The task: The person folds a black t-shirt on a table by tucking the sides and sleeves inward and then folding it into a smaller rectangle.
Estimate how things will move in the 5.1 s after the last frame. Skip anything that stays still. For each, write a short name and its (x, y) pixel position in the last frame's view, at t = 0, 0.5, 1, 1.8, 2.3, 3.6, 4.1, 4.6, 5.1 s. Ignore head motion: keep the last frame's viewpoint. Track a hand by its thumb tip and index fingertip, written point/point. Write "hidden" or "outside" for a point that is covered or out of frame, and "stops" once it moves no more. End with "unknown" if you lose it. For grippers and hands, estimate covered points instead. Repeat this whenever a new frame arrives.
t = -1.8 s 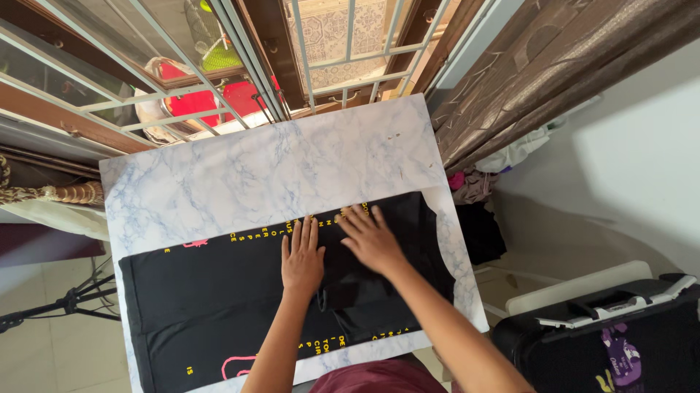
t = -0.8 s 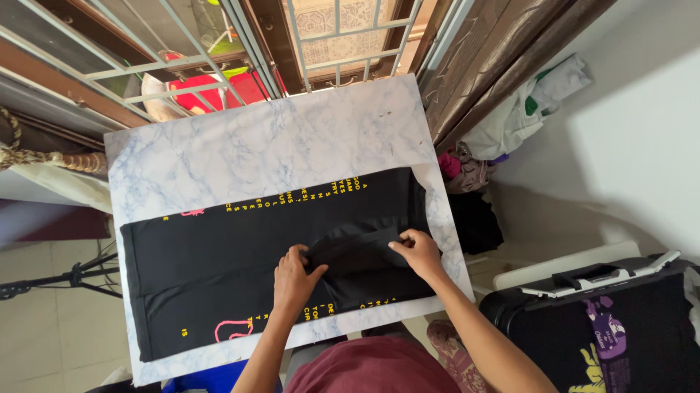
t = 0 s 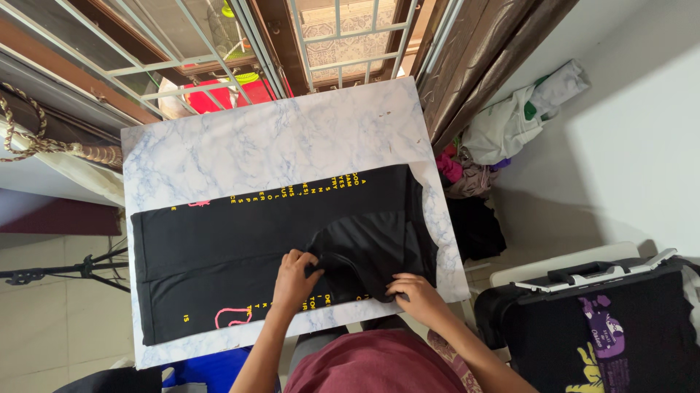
left hand: (320, 271)/(315, 260) (307, 280)/(311, 273) (316, 240)/(314, 231) (307, 196)/(302, 196) (309, 238)/(303, 238) (310, 239)/(309, 237) (305, 237)/(308, 232) (300, 234)/(298, 231) (310, 227)/(309, 215)
right hand: (396, 297)/(389, 293) (401, 305)/(396, 298) (408, 226)/(408, 221) (389, 175)/(394, 171) (405, 229)/(407, 232) (411, 223)/(410, 220) (403, 227)/(403, 227) (407, 229)/(410, 225) (388, 226)/(389, 217)

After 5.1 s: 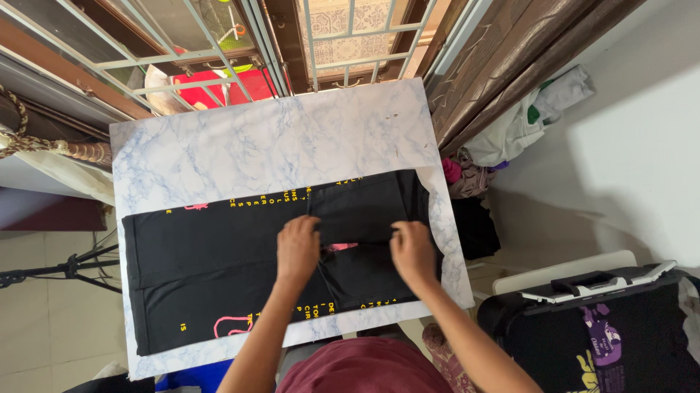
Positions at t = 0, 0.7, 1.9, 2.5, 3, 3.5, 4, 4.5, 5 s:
left hand: (315, 235)/(314, 222) (337, 237)/(328, 212) (318, 241)/(304, 187) (319, 240)/(304, 186) (328, 234)/(315, 195) (335, 233)/(317, 190) (331, 237)/(318, 185) stops
right hand: (396, 235)/(397, 225) (403, 252)/(413, 226) (309, 214)/(305, 188) (389, 191)/(402, 165) (326, 218)/(324, 193) (392, 220)/(404, 193) (322, 204)/(322, 177) (389, 190)/(398, 163) (342, 245)/(342, 217)

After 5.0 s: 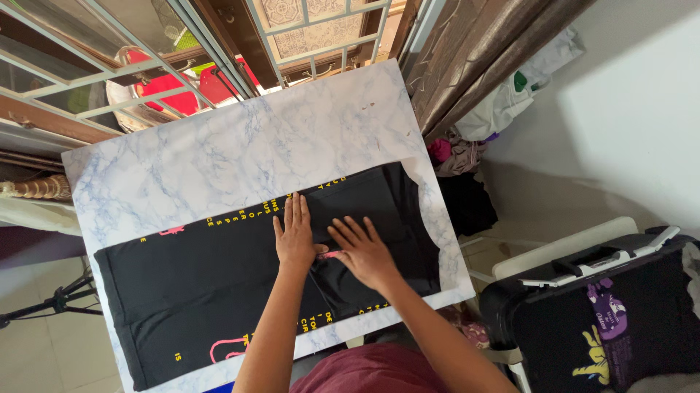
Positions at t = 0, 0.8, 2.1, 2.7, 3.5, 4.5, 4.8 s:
left hand: (325, 250)/(301, 195) (327, 261)/(326, 256) (371, 285)/(362, 256) (357, 274)/(348, 248) (330, 280)/(303, 258) (250, 324)/(225, 311) (166, 339)/(146, 333)
right hand: (335, 254)/(331, 226) (374, 280)/(371, 251) (374, 283)/(365, 251) (412, 253)/(423, 226) (391, 252)/(402, 219) (363, 274)/(350, 226) (367, 265)/(358, 223)

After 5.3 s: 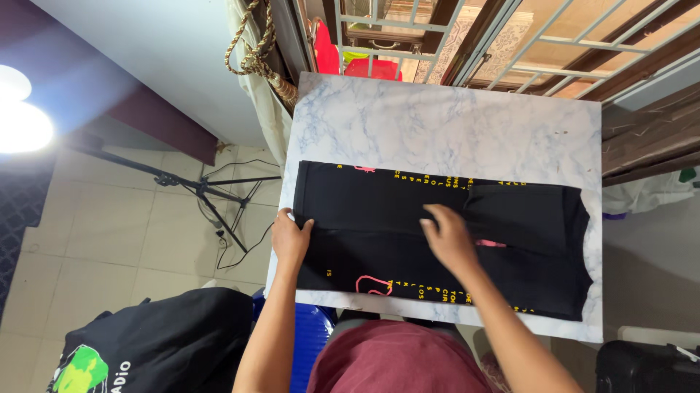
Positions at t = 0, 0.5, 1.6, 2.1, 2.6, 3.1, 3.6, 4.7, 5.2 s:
black t-shirt with yellow and pink print: (440, 238) (437, 234) (438, 235) (463, 239) (479, 248) stops
left hand: (311, 220)/(286, 209) (308, 219)/(289, 214) (318, 217)/(308, 199) (371, 222)/(363, 198) (425, 240)/(416, 215) (448, 242)/(439, 220) (453, 242)/(443, 221) (379, 266)/(367, 254) (385, 304)/(374, 260)
right hand: (426, 220)/(430, 207) (324, 207)/(322, 210) (318, 199)/(320, 203) (378, 199)/(356, 222) (441, 220)/(426, 216) (483, 228)/(453, 228) (473, 257)/(449, 262) (430, 282)/(444, 286) (432, 289)/(445, 283)

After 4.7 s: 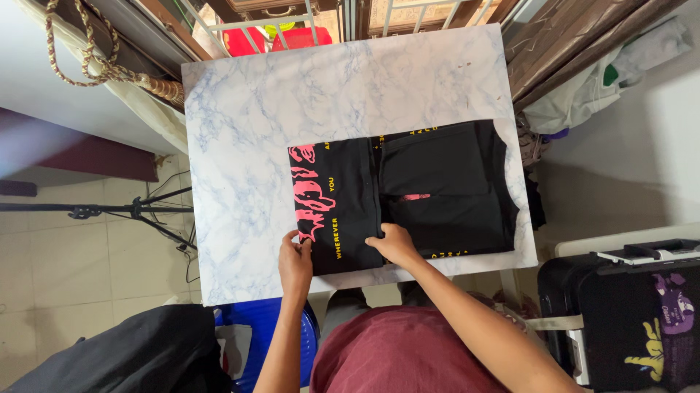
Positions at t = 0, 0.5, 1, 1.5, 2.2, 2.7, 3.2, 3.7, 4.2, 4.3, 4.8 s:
black t-shirt with yellow and pink print: (402, 199) (404, 197) (401, 199) (400, 198) (397, 200) (396, 197) (394, 188) (393, 184) (391, 180) stops
left hand: (309, 241)/(296, 233) (321, 276)/(297, 237) (316, 275)/(307, 251) (309, 277)/(312, 258) (330, 239)/(313, 214) (283, 176)/(280, 163) (287, 139)/(285, 139) (293, 137)/(283, 142) (293, 138)/(281, 137) (293, 133)/(284, 136) (290, 130)/(278, 136)
right hand: (368, 242)/(383, 243) (372, 248)/(386, 239) (370, 250)/(384, 248) (378, 248)/(389, 240) (374, 214)/(385, 214) (367, 158)/(375, 155) (348, 139)/(355, 132) (349, 133)/(355, 131) (350, 126)/(358, 127) (350, 128)/(359, 128) (351, 124)/(363, 122)

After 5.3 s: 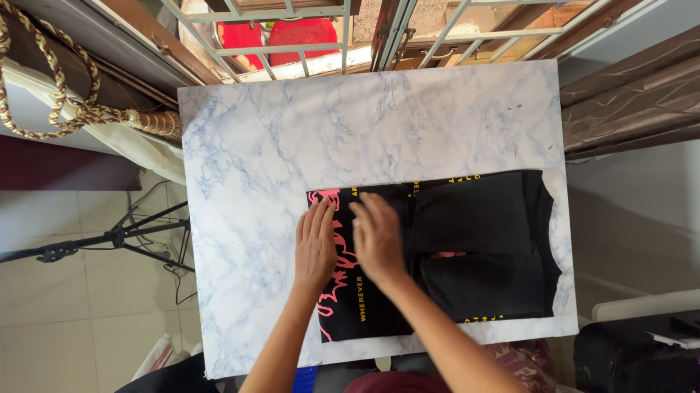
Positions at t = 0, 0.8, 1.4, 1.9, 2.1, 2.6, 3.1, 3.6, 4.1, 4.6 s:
black t-shirt with yellow and pink print: (431, 254) (431, 254) (431, 254) (431, 254) (431, 254) (431, 254) (428, 263) (427, 270) (434, 267) (434, 267)
left hand: (331, 229)/(330, 204) (341, 228)/(323, 199) (325, 221)/(317, 192) (326, 237)/(313, 210) (328, 281)/(324, 252) (331, 294)/(323, 269) (331, 350)/(328, 332) (327, 363)/(335, 350) (336, 322)/(338, 295) (357, 319)/(329, 287)
right hand: (357, 222)/(356, 203) (367, 212)/(386, 184) (331, 221)/(330, 188) (377, 212)/(396, 183) (337, 265)/(336, 237) (386, 261)/(401, 233) (404, 340)/(389, 317) (412, 344)/(391, 329) (353, 322)/(346, 297) (375, 325)/(380, 290)

